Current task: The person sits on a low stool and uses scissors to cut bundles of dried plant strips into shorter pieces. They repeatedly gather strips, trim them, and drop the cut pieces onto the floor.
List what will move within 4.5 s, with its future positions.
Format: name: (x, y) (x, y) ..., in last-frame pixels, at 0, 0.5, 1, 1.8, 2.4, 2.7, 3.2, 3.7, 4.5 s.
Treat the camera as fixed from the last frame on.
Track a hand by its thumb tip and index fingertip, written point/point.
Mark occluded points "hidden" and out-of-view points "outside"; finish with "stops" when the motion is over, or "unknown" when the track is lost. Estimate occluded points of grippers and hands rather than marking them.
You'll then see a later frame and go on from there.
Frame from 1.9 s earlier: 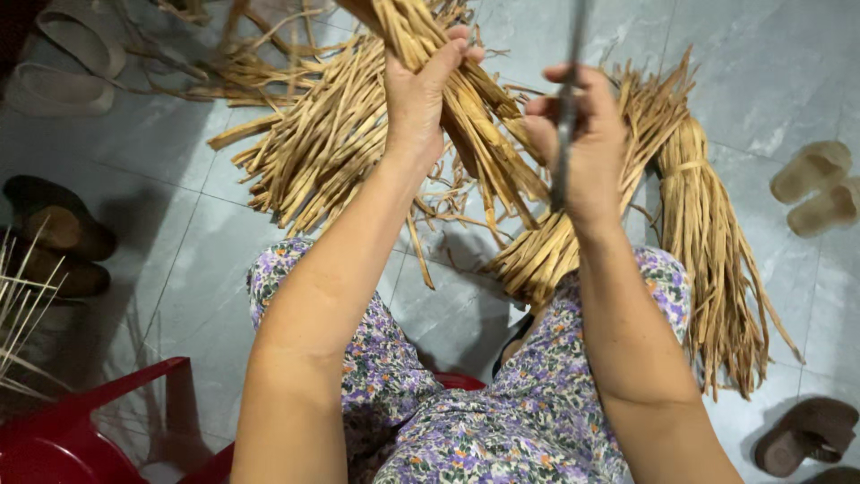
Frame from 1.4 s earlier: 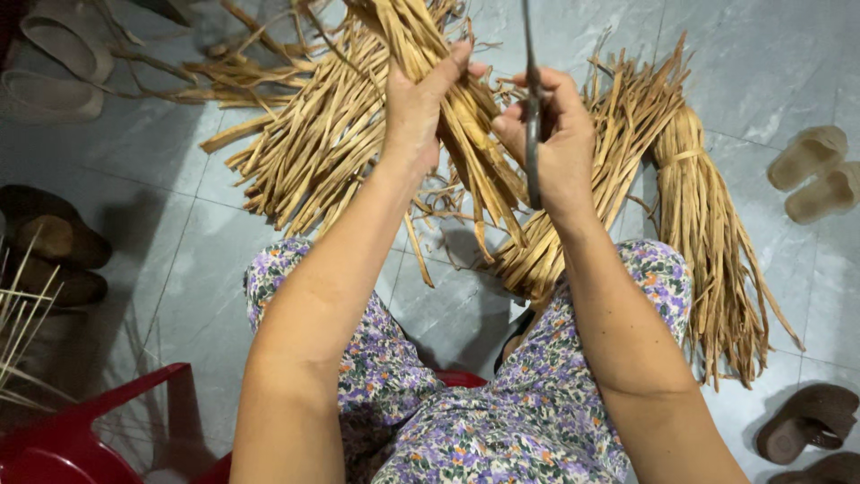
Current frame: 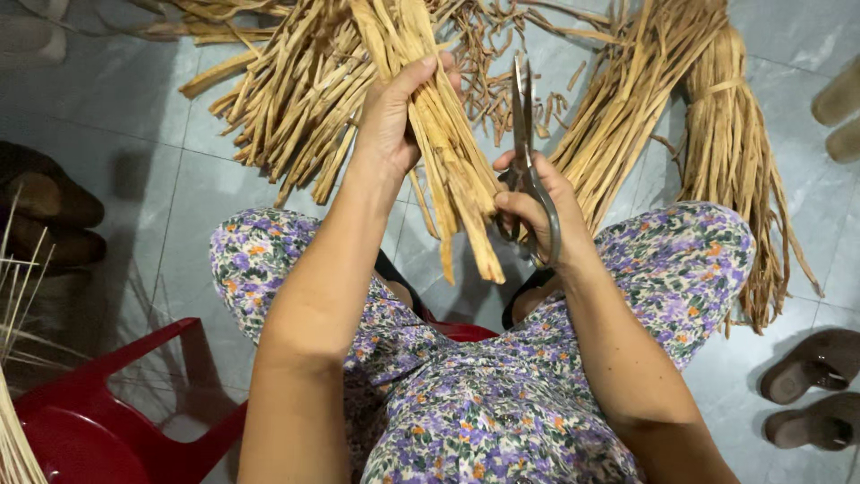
large dark metal scissors: (524, 164) (567, 150) (603, 139) (496, 160) (492, 154) (495, 158) (484, 173) (497, 156) (500, 154)
bundle of dried plant strips: (414, 78) (382, 71) (352, 65) (350, 52) (356, 61) (346, 59) (348, 58) (368, 72) (367, 69)
left hand: (430, 64)/(444, 60) (417, 63)/(398, 54) (371, 41)/(378, 29) (340, 26)/(349, 18) (342, 32)/(350, 25) (327, 32)/(338, 20) (328, 36)/(337, 25) (362, 45)/(361, 38) (364, 46)/(367, 39)
right hand: (499, 192)/(504, 161) (548, 144)/(552, 131) (587, 133)/(590, 116) (464, 184)/(490, 148) (456, 182)/(491, 144) (460, 187)/(487, 159) (454, 197)/(475, 168) (464, 174)/(485, 162) (465, 175)/(487, 161)

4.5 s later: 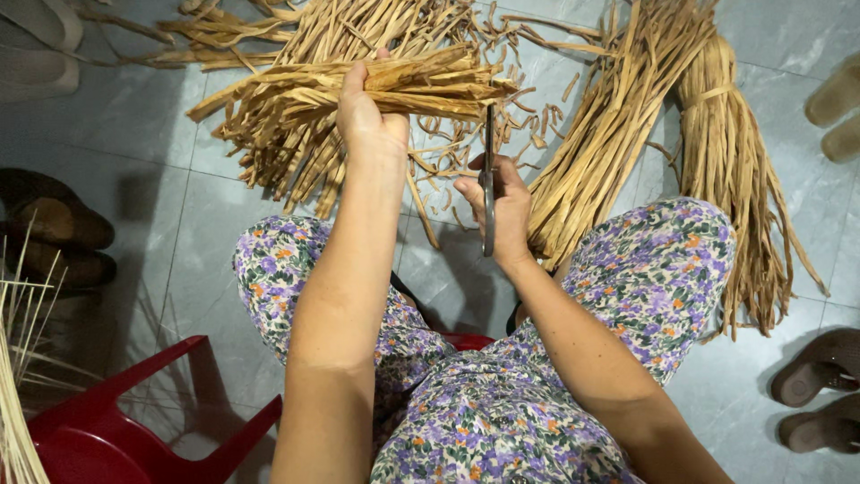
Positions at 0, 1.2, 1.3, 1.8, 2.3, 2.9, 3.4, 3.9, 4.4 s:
large dark metal scissors: (489, 161) (504, 151) (506, 154) (492, 155) (497, 147) (515, 153) (495, 156) (499, 159) (495, 164)
bundle of dried plant strips: (360, 86) (366, 97) (366, 97) (351, 93) (358, 99) (353, 99) (346, 95) (340, 85) (338, 82)
left hand: (356, 64)/(360, 57) (367, 73)/(371, 68) (366, 71)/(373, 66) (346, 71)/(351, 64) (357, 76)/(361, 70) (354, 77)/(363, 73) (357, 78)/(361, 75) (352, 68)/(356, 65) (352, 63)/(356, 59)
right hand: (456, 182)/(477, 169) (469, 169)/(485, 161) (479, 163)/(488, 156) (458, 182)/(483, 157) (466, 174)/(498, 147) (479, 171)/(499, 155) (460, 181)/(495, 154) (468, 179)/(484, 169) (462, 186)/(483, 162)

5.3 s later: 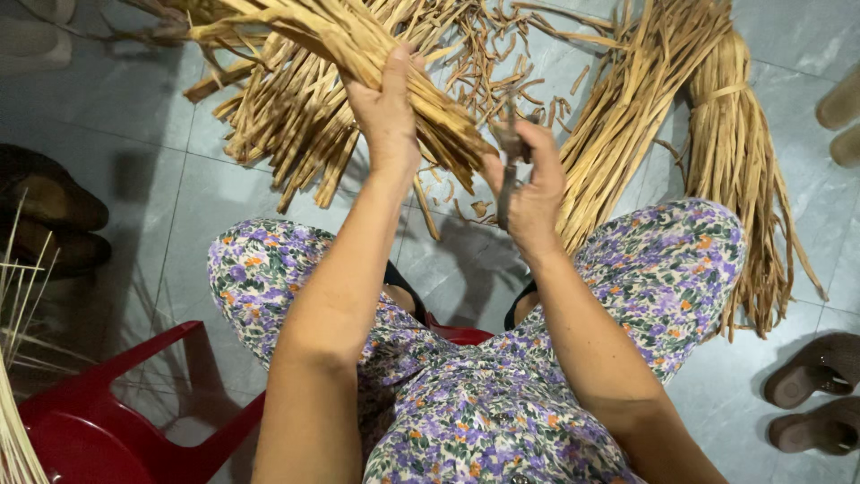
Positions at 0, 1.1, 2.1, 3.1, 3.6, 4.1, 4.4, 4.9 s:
large dark metal scissors: (511, 151) (506, 136) (466, 211) (557, 213) (544, 130) (529, 152) (569, 128) (611, 112)
bundle of dried plant strips: (370, 56) (421, 66) (397, 82) (321, 31) (441, 72) (437, 74) (432, 78) (436, 95)
left hand: (401, 45)/(397, 36) (451, 76)/(430, 59) (417, 60)/(419, 65) (333, 15)/(366, 20) (463, 98)/(461, 116) (457, 108)/(460, 106) (450, 109)/(450, 120) (434, 113)/(430, 104)
right hand: (484, 156)/(512, 128) (473, 157)/(488, 136) (443, 225)/(461, 189) (529, 229)/(543, 208) (516, 157)/(529, 119) (508, 178)/(516, 158) (541, 152)/(552, 130) (577, 138)/(587, 105)

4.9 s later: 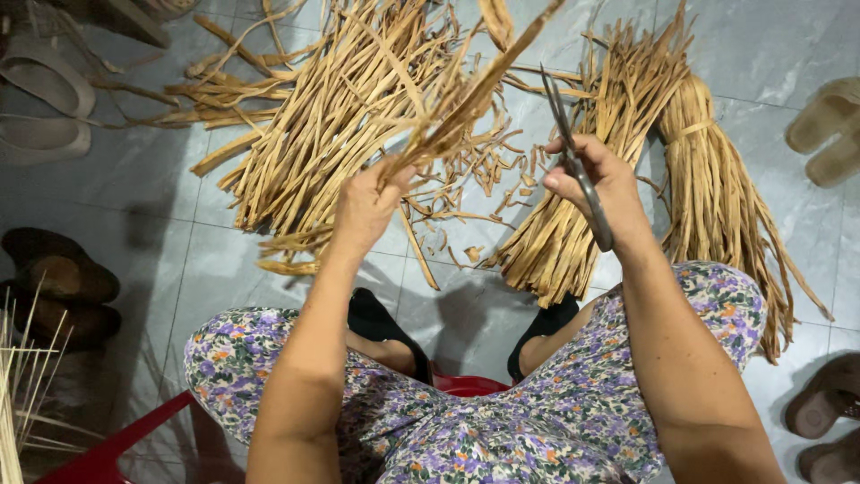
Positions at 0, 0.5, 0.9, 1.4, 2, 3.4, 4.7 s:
large dark metal scissors: (572, 156) (595, 129) (543, 146) (506, 150) (652, 116) (547, 152) (565, 146)
bundle of dried plant strips: (410, 155) (383, 146) (436, 175) (415, 184) (361, 156) (390, 169) (402, 189)
left hand: (409, 172)/(405, 162) (393, 168)/(393, 169) (421, 194)/(426, 171) (411, 202)/(416, 186) (362, 178)/(367, 173) (393, 188)/(392, 188) (400, 209)/(397, 206)
right hand: (544, 182)/(550, 151) (559, 143)/(567, 147) (516, 177)/(535, 136) (500, 176)/(511, 147) (605, 122)/(630, 108) (524, 158)/(524, 159) (539, 167)/(544, 140)

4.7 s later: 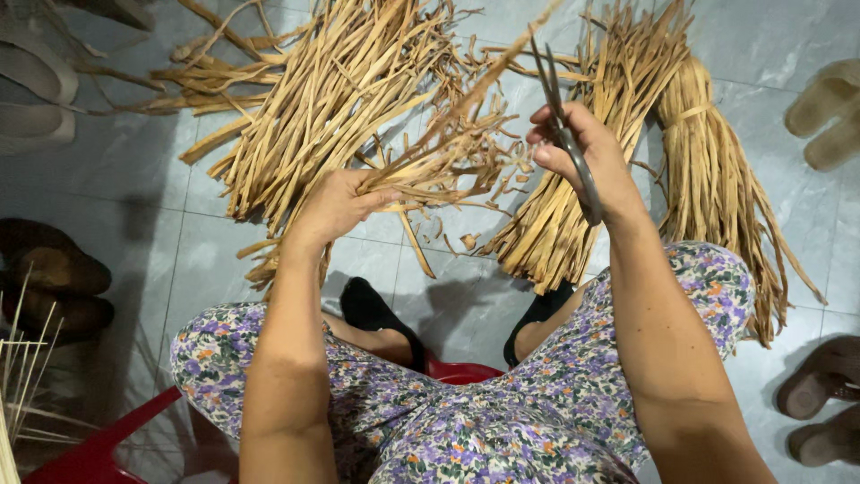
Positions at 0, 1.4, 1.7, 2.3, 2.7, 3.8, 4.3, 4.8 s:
large dark metal scissors: (563, 132) (533, 156) (528, 150) (522, 152) (528, 147) (538, 133) (495, 167) (503, 169)
bundle of dried plant strips: (396, 177) (350, 140) (353, 139) (350, 136) (357, 145) (353, 143) (349, 118) (476, 121)
left hand: (394, 198)/(391, 195) (342, 146)/(346, 157) (345, 149)/(347, 164) (341, 142)/(341, 166) (359, 159)/(362, 170) (353, 159)/(353, 171) (361, 118)/(376, 132) (450, 147)/(364, 87)
right hand: (536, 154)/(542, 126) (502, 175)/(514, 152) (498, 173)/(513, 149) (495, 177)/(508, 158) (500, 174)/(511, 150) (517, 148)/(519, 152) (461, 204)/(469, 146) (463, 188)/(462, 184)

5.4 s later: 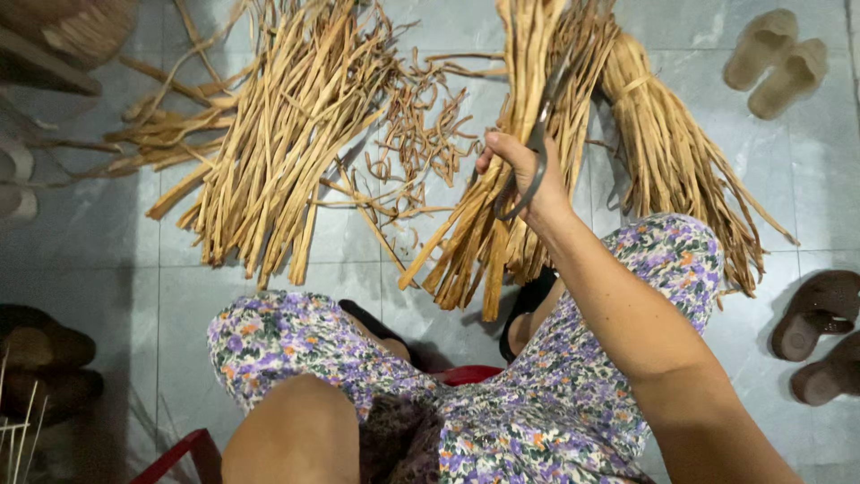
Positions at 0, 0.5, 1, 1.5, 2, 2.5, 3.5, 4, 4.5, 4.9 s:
large dark metal scissors: (543, 118) (609, 112) (661, 128) (756, 125) (840, 129) (778, 124) (633, 105) (629, 96) (627, 88) (624, 87)
bundle of dried plant strips: (521, 121) (573, 118) (619, 139) (654, 153) (540, 164) (535, 159) stops
handful of dried plant strips: hidden hidden hidden hidden hidden hidden (319, 187) (233, 168) (211, 149) (245, 172)
left hand: (445, 315)/(361, 250) (477, 310)/(390, 234) (567, 256)/(532, 134) (611, 239)/(601, 192) (536, 233)/(508, 217) (552, 245)/(506, 204) (313, 252)/(295, 249) (261, 193)/(258, 188) (230, 156)/(234, 148) (287, 194)/(273, 189)
right hand: (494, 134)/(494, 130) (559, 107)/(560, 96) (614, 113)/(618, 93) (718, 114)/(755, 84) (833, 120)/(814, 111) (782, 120)/(759, 113) (625, 108)/(621, 101) (608, 98)/(606, 93) (604, 84)/(600, 79) (595, 89)/(595, 78)

